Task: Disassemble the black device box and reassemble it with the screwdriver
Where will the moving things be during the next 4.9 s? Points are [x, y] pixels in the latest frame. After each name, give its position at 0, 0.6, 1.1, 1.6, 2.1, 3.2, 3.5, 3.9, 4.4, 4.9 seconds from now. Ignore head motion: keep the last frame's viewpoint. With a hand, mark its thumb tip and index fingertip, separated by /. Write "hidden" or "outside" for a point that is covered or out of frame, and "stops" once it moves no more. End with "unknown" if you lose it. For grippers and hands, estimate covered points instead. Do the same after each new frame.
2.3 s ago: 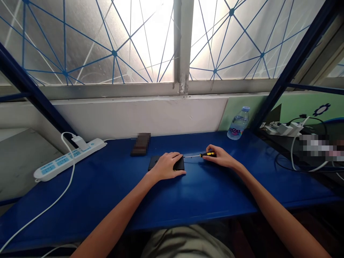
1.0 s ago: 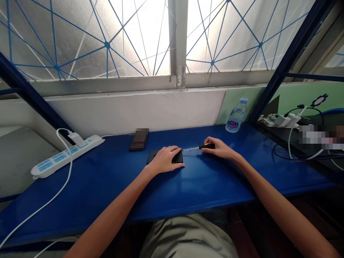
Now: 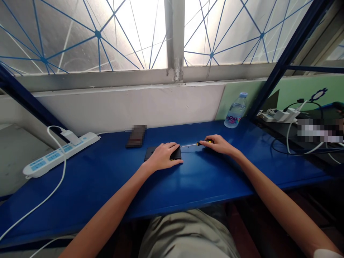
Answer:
right hand: [200, 142]/[205, 147] [200, 144]/[206, 149] [202, 147]/[204, 146] [200, 146]/[203, 143] [200, 142]/[202, 145] [198, 146]/[201, 144] [200, 148]/[203, 146] [199, 143]/[199, 144] [200, 146]/[202, 142] [199, 144]/[201, 139]

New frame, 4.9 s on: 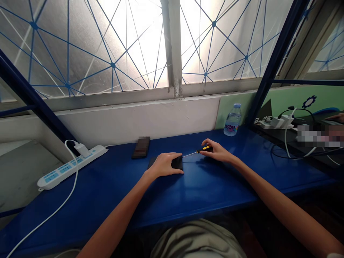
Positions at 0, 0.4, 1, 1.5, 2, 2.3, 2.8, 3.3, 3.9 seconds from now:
black and yellow screwdriver: [199, 151] [199, 152] [200, 152] [200, 149] [207, 147] [207, 148] [203, 149] stops
left hand: [184, 173]/[183, 155] [185, 173]/[183, 155] [185, 173]/[184, 153] [185, 171]/[184, 152] [185, 167]/[184, 154] [185, 167]/[184, 154] [187, 164]/[188, 159] [187, 163]/[187, 163] [185, 159]/[186, 160]
right hand: [201, 152]/[203, 147] [200, 150]/[204, 153] [201, 152]/[205, 152] [202, 146]/[207, 150] [207, 145]/[212, 147] [206, 145]/[211, 146] [204, 147]/[209, 148] stops

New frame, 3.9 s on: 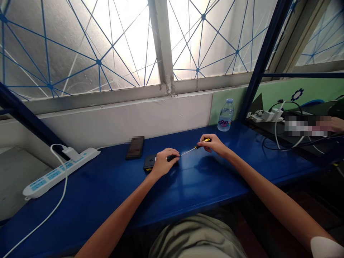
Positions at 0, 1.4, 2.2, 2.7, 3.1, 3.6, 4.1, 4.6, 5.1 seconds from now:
black and yellow screwdriver: [197, 146] [196, 146] [196, 146] [195, 146] [195, 149] [194, 152] [194, 153] [193, 152] [197, 155]
left hand: [180, 158]/[180, 158] [178, 157]/[180, 157] [177, 155]/[179, 155] [177, 155]/[179, 152] [176, 157]/[179, 153] [174, 155]/[179, 153] [174, 155]/[179, 153] [181, 162]/[179, 148] [180, 166]/[178, 152]
right hand: [197, 144]/[203, 145] [196, 145]/[200, 146] [197, 144]/[201, 145] [196, 144]/[200, 145] [196, 149]/[199, 149] [195, 154]/[196, 155] [193, 153]/[194, 156] [192, 152]/[197, 156] [194, 153]/[202, 158]

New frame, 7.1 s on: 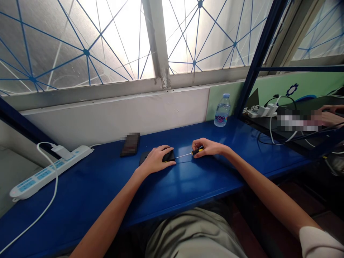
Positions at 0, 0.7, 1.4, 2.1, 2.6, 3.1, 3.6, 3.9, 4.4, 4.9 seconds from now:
right hand: [195, 159]/[196, 152] [190, 153]/[197, 158] [190, 153]/[197, 159] [191, 153]/[197, 158] [193, 158]/[195, 155] [192, 158]/[192, 153] [191, 153]/[197, 155] [191, 157]/[194, 153] [191, 155]/[198, 158] [191, 159]/[195, 156]

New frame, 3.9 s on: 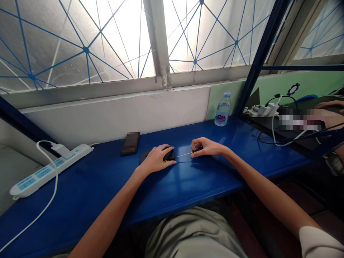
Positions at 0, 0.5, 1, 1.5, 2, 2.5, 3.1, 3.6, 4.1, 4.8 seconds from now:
right hand: [192, 157]/[194, 153] [191, 155]/[198, 157] [192, 159]/[195, 156] [190, 155]/[197, 161] [191, 149]/[198, 154] [190, 149]/[197, 154] [190, 149]/[197, 154] [189, 150]/[196, 154] [189, 148]/[194, 154] [189, 153]/[196, 152]

